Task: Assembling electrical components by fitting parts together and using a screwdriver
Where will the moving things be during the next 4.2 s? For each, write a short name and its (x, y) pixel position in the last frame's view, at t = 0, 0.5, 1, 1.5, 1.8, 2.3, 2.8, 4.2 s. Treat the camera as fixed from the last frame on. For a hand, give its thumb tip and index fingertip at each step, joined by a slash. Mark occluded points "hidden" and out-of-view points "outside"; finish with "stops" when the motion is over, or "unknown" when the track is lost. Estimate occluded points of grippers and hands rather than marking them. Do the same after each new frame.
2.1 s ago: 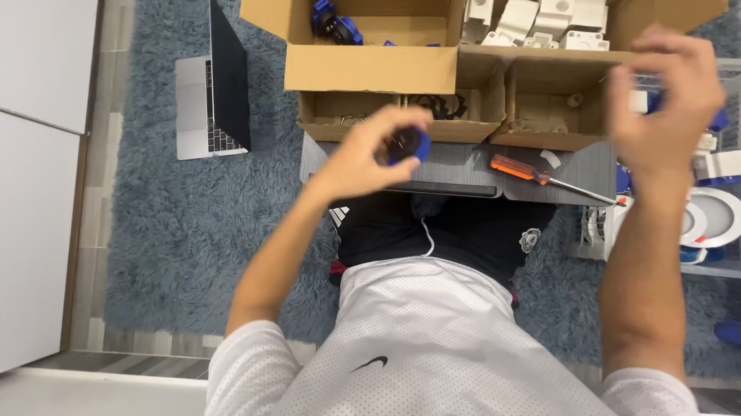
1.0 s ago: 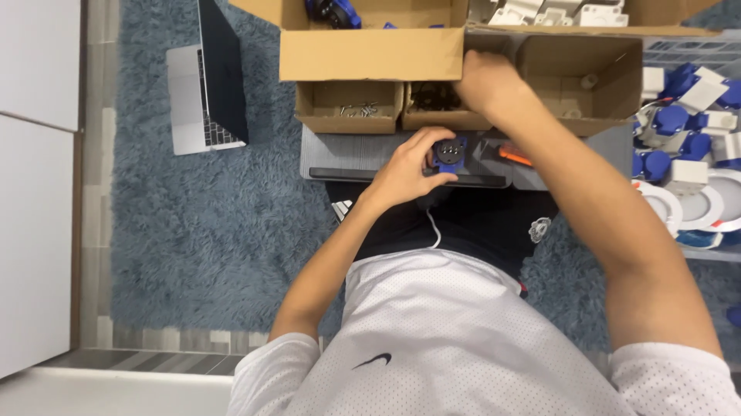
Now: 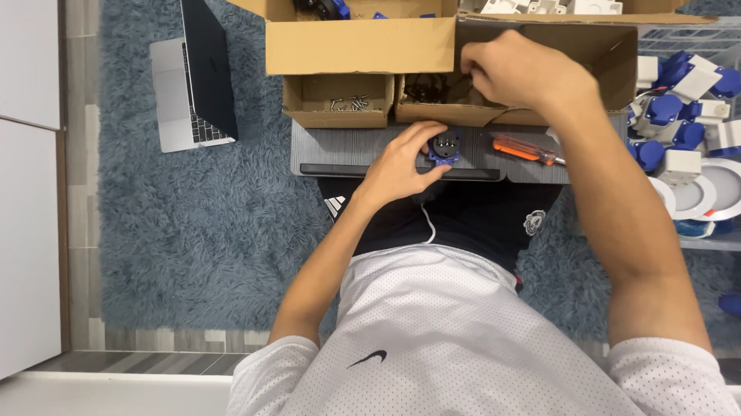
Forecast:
black rubber gasket: hidden (497, 94) (462, 145) (454, 148) (452, 149) (451, 146) (451, 146) (448, 154)
left hand: (447, 168)/(446, 129) (436, 160)/(431, 125) (449, 148)/(457, 141) (437, 152)/(444, 151) (437, 152)/(442, 156) (435, 149)/(441, 151) (434, 149)/(442, 148) (435, 169)/(433, 158)
right hand: (482, 71)/(473, 75) (529, 86)/(509, 76) (474, 146)/(471, 136) (470, 151)/(466, 150) (467, 155)/(462, 155) (461, 152)/(459, 150) (460, 148)/(460, 146) (463, 155)/(459, 156)

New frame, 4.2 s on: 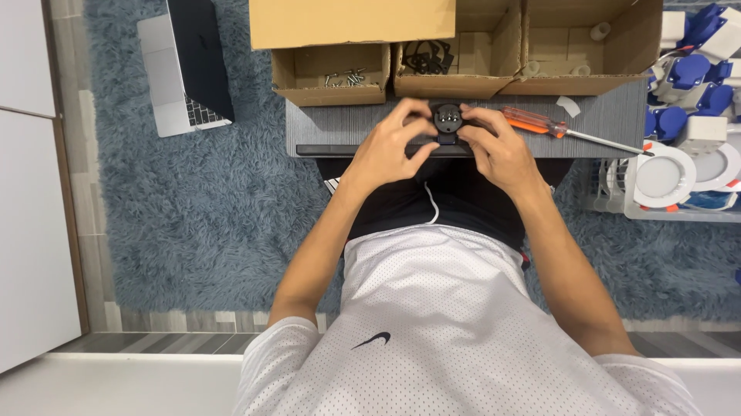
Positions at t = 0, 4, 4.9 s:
blue and black socket with flip lid: (448, 122) (390, 132) (393, 132)
black rubber gasket: (448, 129) (389, 133) hidden
left hand: (434, 146)/(432, 135) (389, 159)/(382, 96) (404, 155)/(381, 104)
right hand: (464, 130)/(460, 131) outside (436, 153)/(452, 107)

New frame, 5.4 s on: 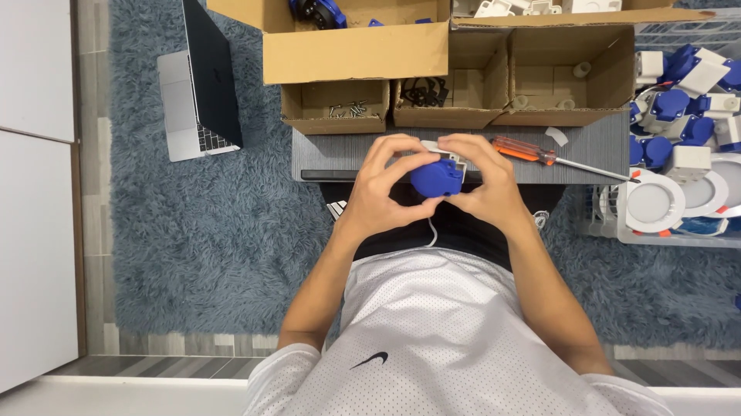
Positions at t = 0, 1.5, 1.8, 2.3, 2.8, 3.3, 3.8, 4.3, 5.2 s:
blue and black socket with flip lid: (437, 179) (441, 190) (426, 175) (422, 168) (417, 168) (401, 171) (411, 181) (422, 193) (448, 223)
white square socket housing: (446, 158) (440, 165) (433, 157) (440, 158) (435, 159) (415, 154) (419, 158) (426, 166) (453, 203)
small translucent white plug: (581, 69) (581, 69) hidden hidden hidden (554, 114) (464, 164) (459, 174) hidden
left hand: (441, 194)/(439, 157) (446, 202)/(427, 143) (422, 177)/(422, 140) (423, 167)/(430, 139) (417, 168)/(425, 139) (418, 176)/(408, 138) (427, 188)/(407, 139) (445, 211)/(417, 147) (467, 228)/(473, 184)
right hand: (424, 193)/(439, 147) (456, 193)/(450, 160) (572, 84)/(554, 81) (549, 79)/(586, 68) (543, 84)/(580, 88) (540, 125)/(547, 107) (461, 174)/(465, 158) (455, 179)/(458, 173) (476, 170)/(451, 188)

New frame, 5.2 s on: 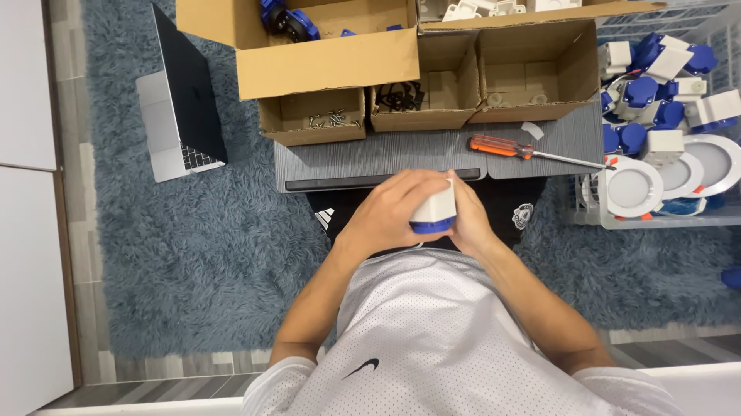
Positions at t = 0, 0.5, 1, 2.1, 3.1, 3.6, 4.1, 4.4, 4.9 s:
blue and black socket with flip lid: (432, 224) (415, 218) (424, 220) (418, 159) (418, 162) (414, 153) stops
white square socket housing: (435, 205) (416, 194) (426, 199) (415, 146) (412, 156) (408, 157) (411, 162) stops
orange-handled screwdriver: (529, 153) (529, 153) (529, 153) (535, 153) (328, 122) (328, 116) (380, 117) (407, 127) (470, 132)
small metal screw: hidden hidden hidden hidden hidden hidden (320, 120) (323, 131) (342, 141)
left hand: (450, 228)/(452, 185) (438, 237)/(425, 173) (445, 228)/(440, 179) (440, 162)/(414, 139) (434, 164)/(410, 132) (434, 165)/(408, 134) (403, 172)/(389, 154) (334, 148)/(312, 130) (339, 148)/(338, 143)
right hand: (456, 171)/(433, 189) (443, 217)/(443, 184) (451, 174)/(432, 192) (508, 158)/(514, 137) (382, 112)/(403, 88) (380, 107)/(392, 81) (472, 92)/(514, 72) (505, 97)/(553, 74) (563, 110)/(603, 73)

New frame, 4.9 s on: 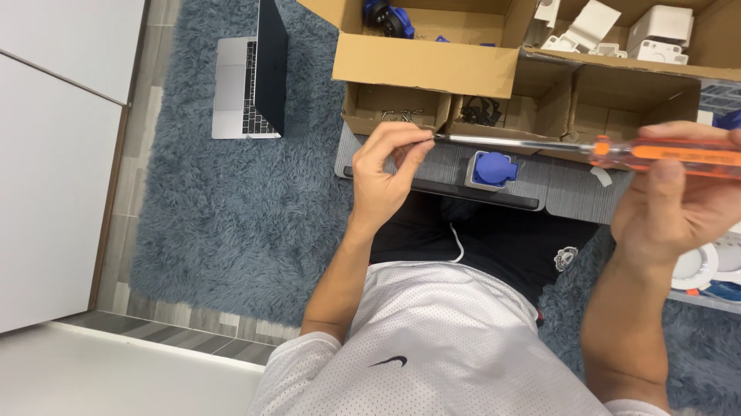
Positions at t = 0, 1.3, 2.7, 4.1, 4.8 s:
orange-handled screwdriver: (600, 151) (611, 159) (605, 137) (610, 138) (593, 143)
small metal screw: (434, 136) (445, 154) (522, 173) (526, 174) (517, 177)
left hand: (428, 143)/(430, 138) (436, 159)/(438, 151) (502, 188)/(506, 158) stops
right hand: (668, 158)/(730, 129) (675, 161)/(725, 139) (598, 136)/(660, 86) (578, 158)/(607, 92) (537, 142)/(619, 97)

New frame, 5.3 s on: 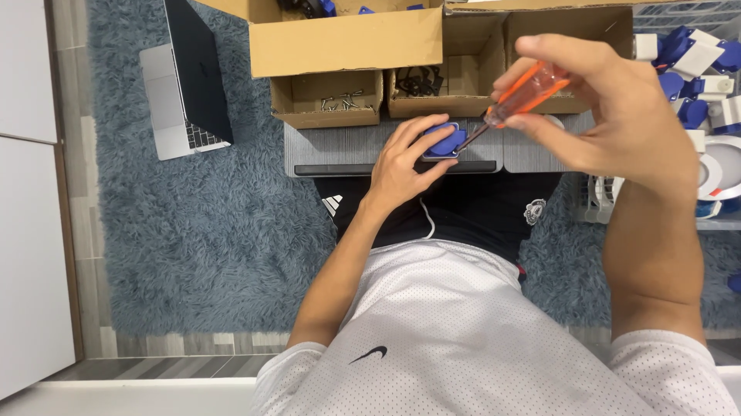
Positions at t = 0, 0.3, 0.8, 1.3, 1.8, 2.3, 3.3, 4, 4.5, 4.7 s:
orange-handled screwdriver: (497, 116) (503, 118) (497, 126) (494, 118) (495, 119) (498, 107) (511, 112) (502, 114) (500, 115) (495, 132)
right hand: (509, 121)/(525, 43) (478, 109)/(532, 58) (530, 124)/(504, 94) (479, 123)/(506, 64) (517, 125)/(509, 54) (477, 103)/(514, 53) (478, 118)/(495, 64) (495, 122)/(493, 69) (478, 117)/(507, 62) (515, 136)/(489, 85)

